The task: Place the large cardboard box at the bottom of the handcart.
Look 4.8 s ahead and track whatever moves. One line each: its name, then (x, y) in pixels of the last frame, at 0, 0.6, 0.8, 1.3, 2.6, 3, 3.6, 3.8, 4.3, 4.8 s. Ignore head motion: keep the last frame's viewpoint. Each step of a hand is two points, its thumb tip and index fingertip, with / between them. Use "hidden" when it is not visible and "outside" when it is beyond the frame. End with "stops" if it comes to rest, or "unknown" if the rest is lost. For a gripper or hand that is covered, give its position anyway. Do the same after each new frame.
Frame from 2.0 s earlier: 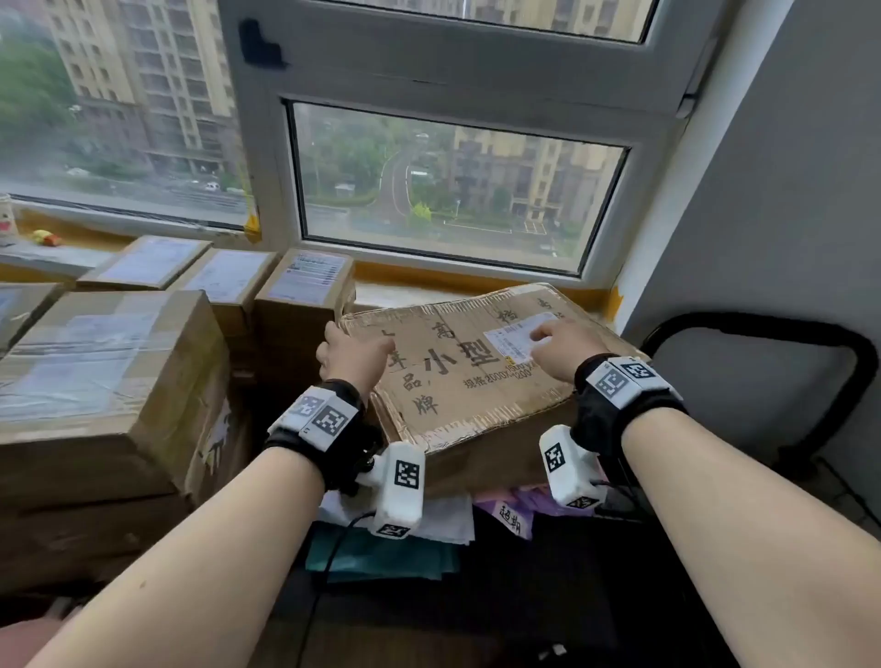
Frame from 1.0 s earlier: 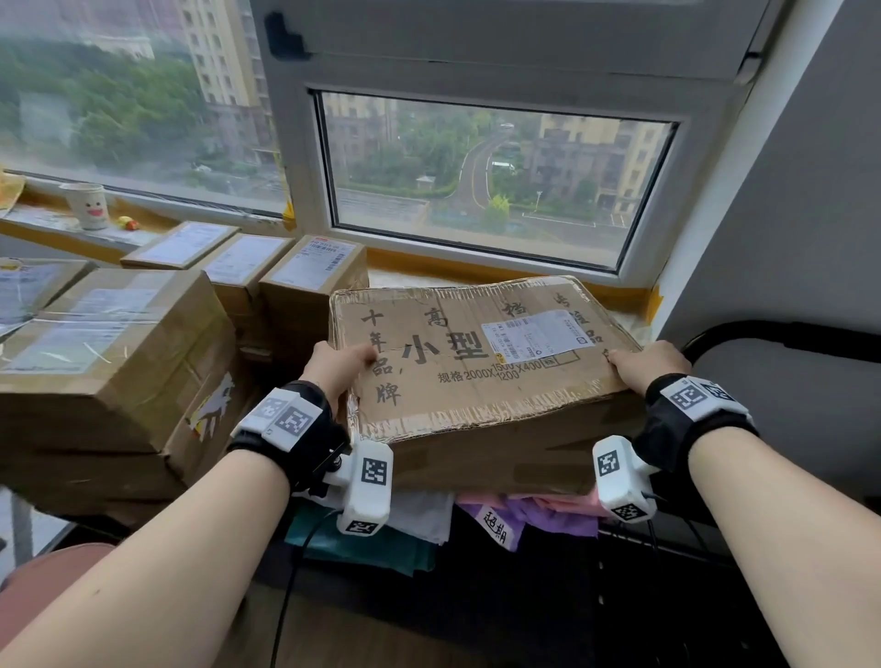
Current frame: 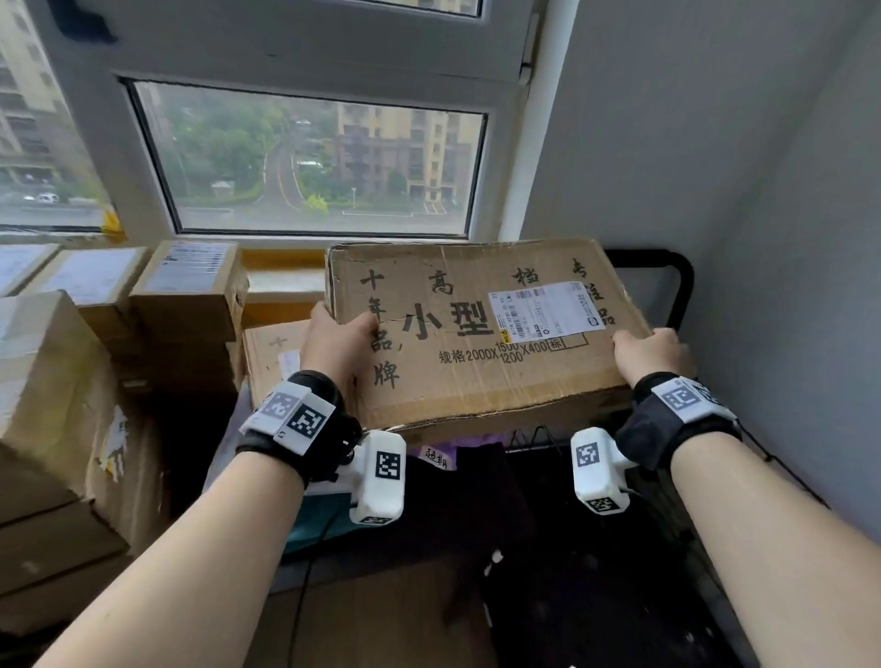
large flat cardboard box with taped edges: (485, 333) (603, 390) (660, 403) (689, 406) (603, 447) (582, 479) (579, 503) stops
left hand: (369, 317)/(343, 308) (506, 364)/(480, 351) (574, 377)/(541, 365) (619, 394)/(591, 386) (555, 445)/(527, 437) (535, 480)/(518, 479) (534, 503)/(516, 491) (537, 500)/(517, 485) (535, 504)/(517, 493) (538, 504)/(517, 495)
right hand: (623, 334)/(649, 337) (747, 424)/(768, 432) (803, 431)/(823, 440) (806, 422)/(815, 427) (673, 462)/(678, 461) (653, 488)/(649, 488) (649, 519)/(648, 523) (646, 514)/(645, 514) (643, 514)/(645, 514) (649, 519)/(652, 521)

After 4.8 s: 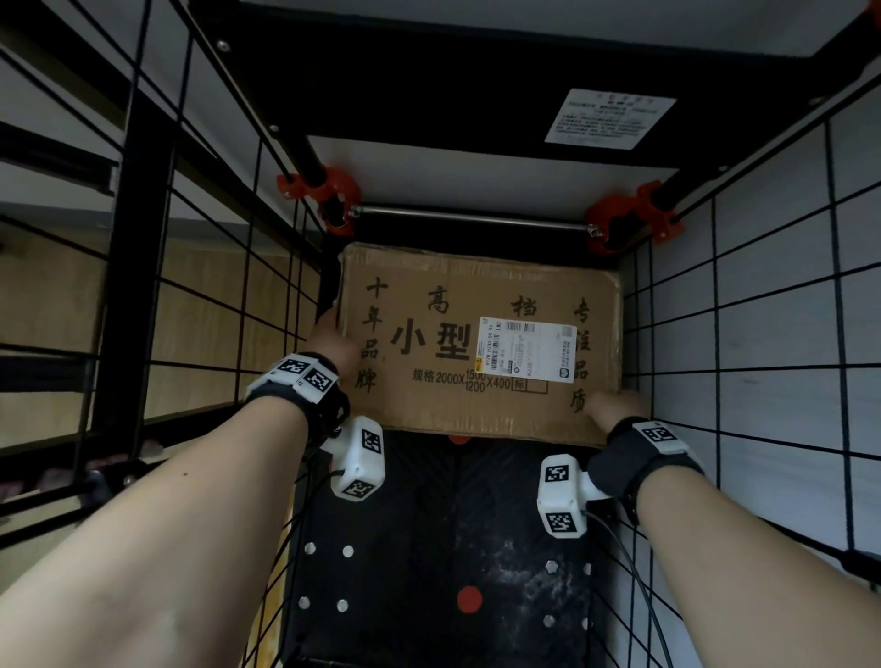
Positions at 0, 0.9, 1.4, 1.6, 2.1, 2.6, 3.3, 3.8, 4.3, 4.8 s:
large flat cardboard box with taped edges: (478, 344) (462, 357) stops
left hand: (361, 341)/(341, 306) (381, 305)/(361, 249) unknown
right hand: (592, 410)/(605, 405) (584, 358)/(589, 321) unknown

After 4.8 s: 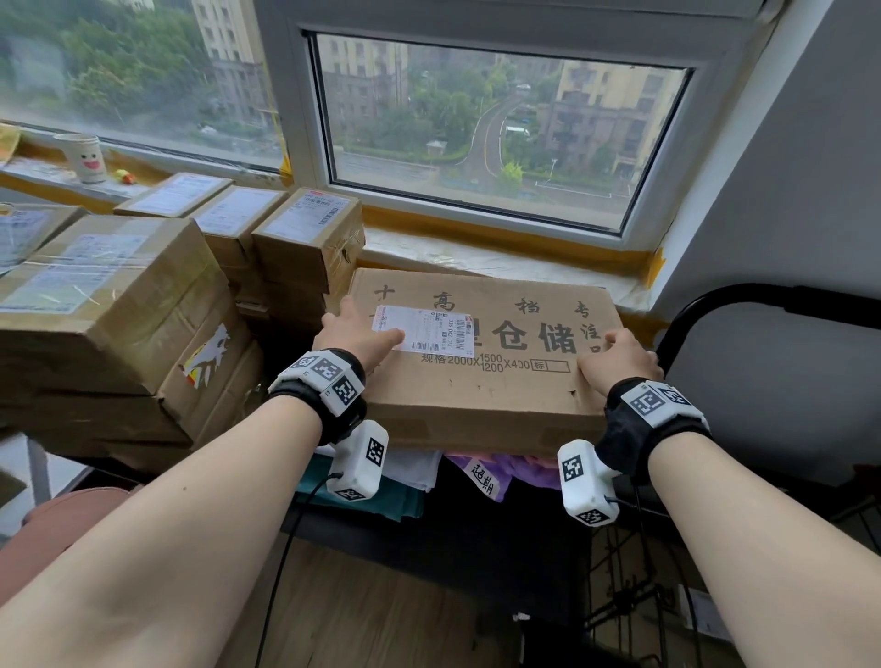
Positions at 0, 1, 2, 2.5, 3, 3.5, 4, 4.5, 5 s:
large flat cardboard box with printed characters: (479, 351) (637, 498) outside (821, 562) (747, 640) outside outside outside outside
left hand: (398, 332)/(351, 302) (469, 403)/(442, 398) (766, 514)/(697, 479) (696, 524)/(655, 493) (651, 607)/(609, 580) outside/(605, 650) outside outside outside
right hand: (588, 354)/(610, 333) (873, 540)/outside outside outside outside outside outside outside outside

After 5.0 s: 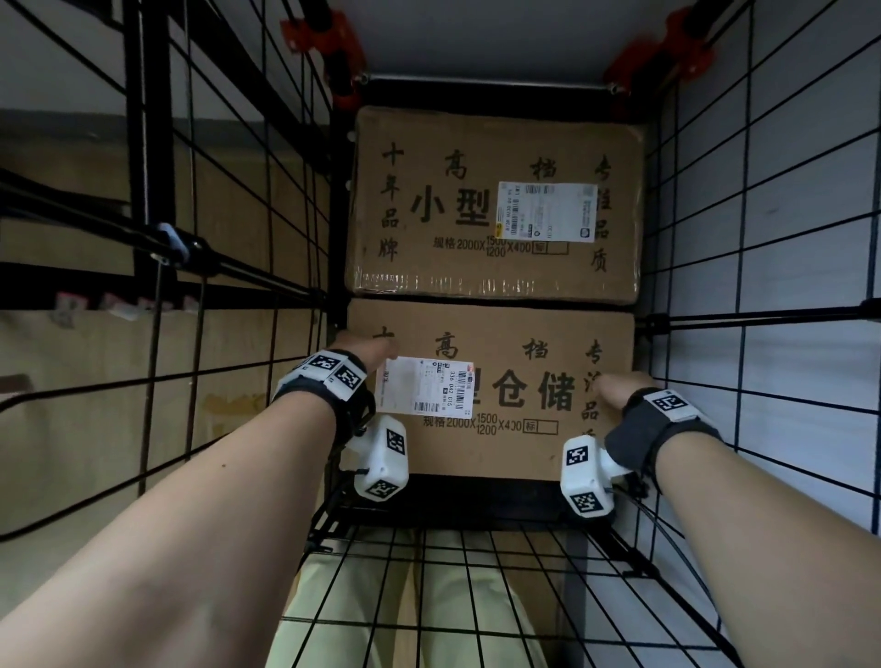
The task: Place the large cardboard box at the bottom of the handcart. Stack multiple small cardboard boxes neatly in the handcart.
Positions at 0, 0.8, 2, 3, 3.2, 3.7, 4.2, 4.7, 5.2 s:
left hand: (396, 353)/(371, 355) (396, 215)/(353, 168) unknown
right hand: (604, 383)/(614, 397) (658, 287)/(660, 235) unknown

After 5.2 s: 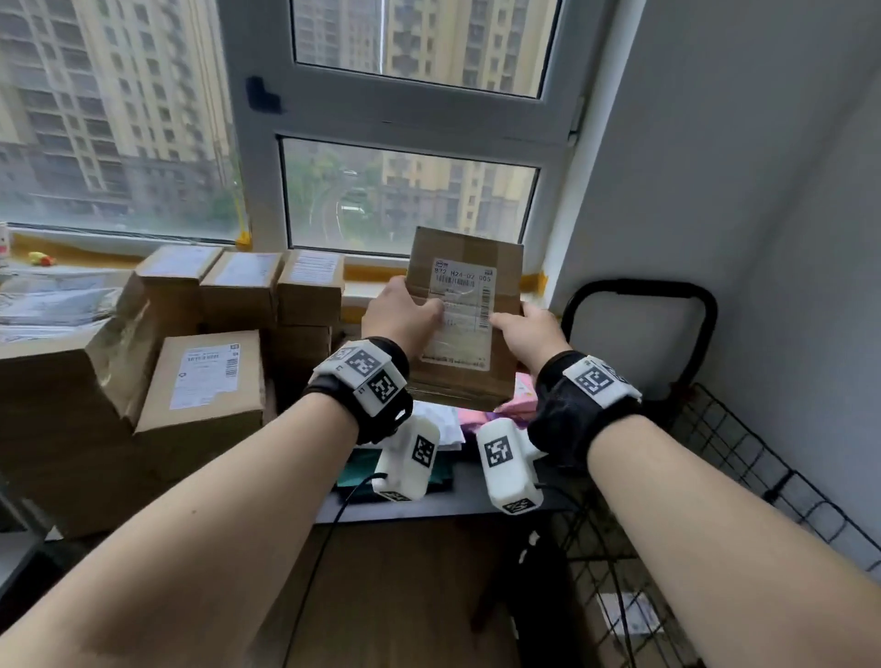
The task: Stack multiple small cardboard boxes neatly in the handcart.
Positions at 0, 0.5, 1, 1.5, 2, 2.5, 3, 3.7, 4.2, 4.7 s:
small taped cardboard box with white label: (461, 317) (715, 385) (741, 417) (680, 405) (618, 427) (578, 476) (572, 486) (586, 486) stops
left hand: (437, 294)/(420, 285) (688, 361)/(656, 347) (707, 392)/(694, 392) (650, 389)/(644, 389) (595, 422)/(589, 420) (564, 469)/(555, 472) (554, 476)/(547, 480) (567, 465)/(549, 463) (615, 429)/(596, 418) (655, 398)/(642, 385)
right hand: (486, 317)/(485, 309) (752, 390)/(732, 375) (776, 427)/(763, 411) (708, 408)/(700, 399) (638, 433)/(629, 423) (592, 477)/(584, 475) (589, 488)/(580, 490) (609, 467)/(600, 462) (641, 429)/(623, 420) (681, 389)/(667, 381)

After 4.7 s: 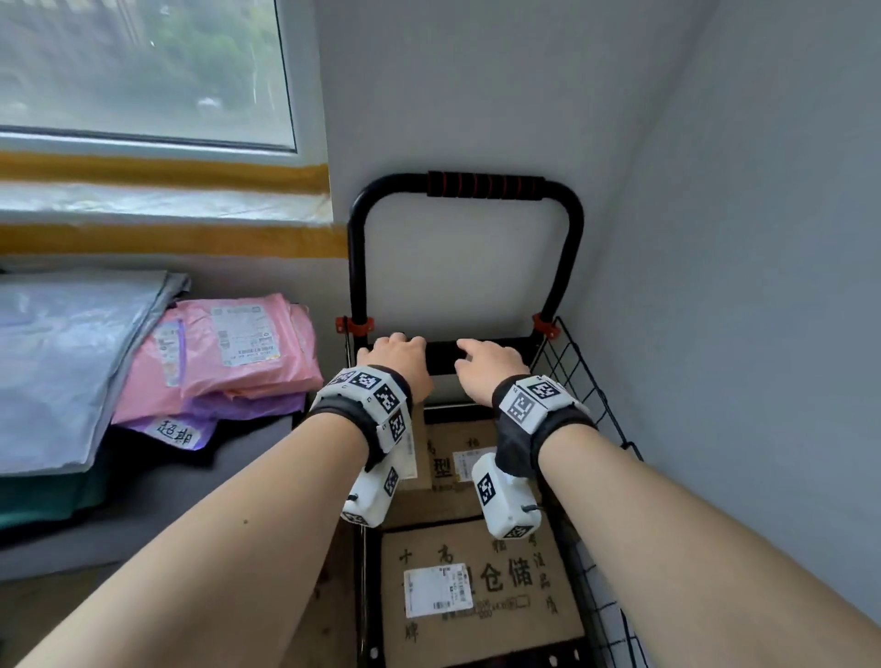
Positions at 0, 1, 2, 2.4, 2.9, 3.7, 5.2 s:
small cardboard box with white and yellow label: hidden outside outside outside outside hidden (386, 509)
left hand: (420, 372)/(418, 347) outside unknown
right hand: (460, 357)/(456, 340) outside outside outside outside unknown

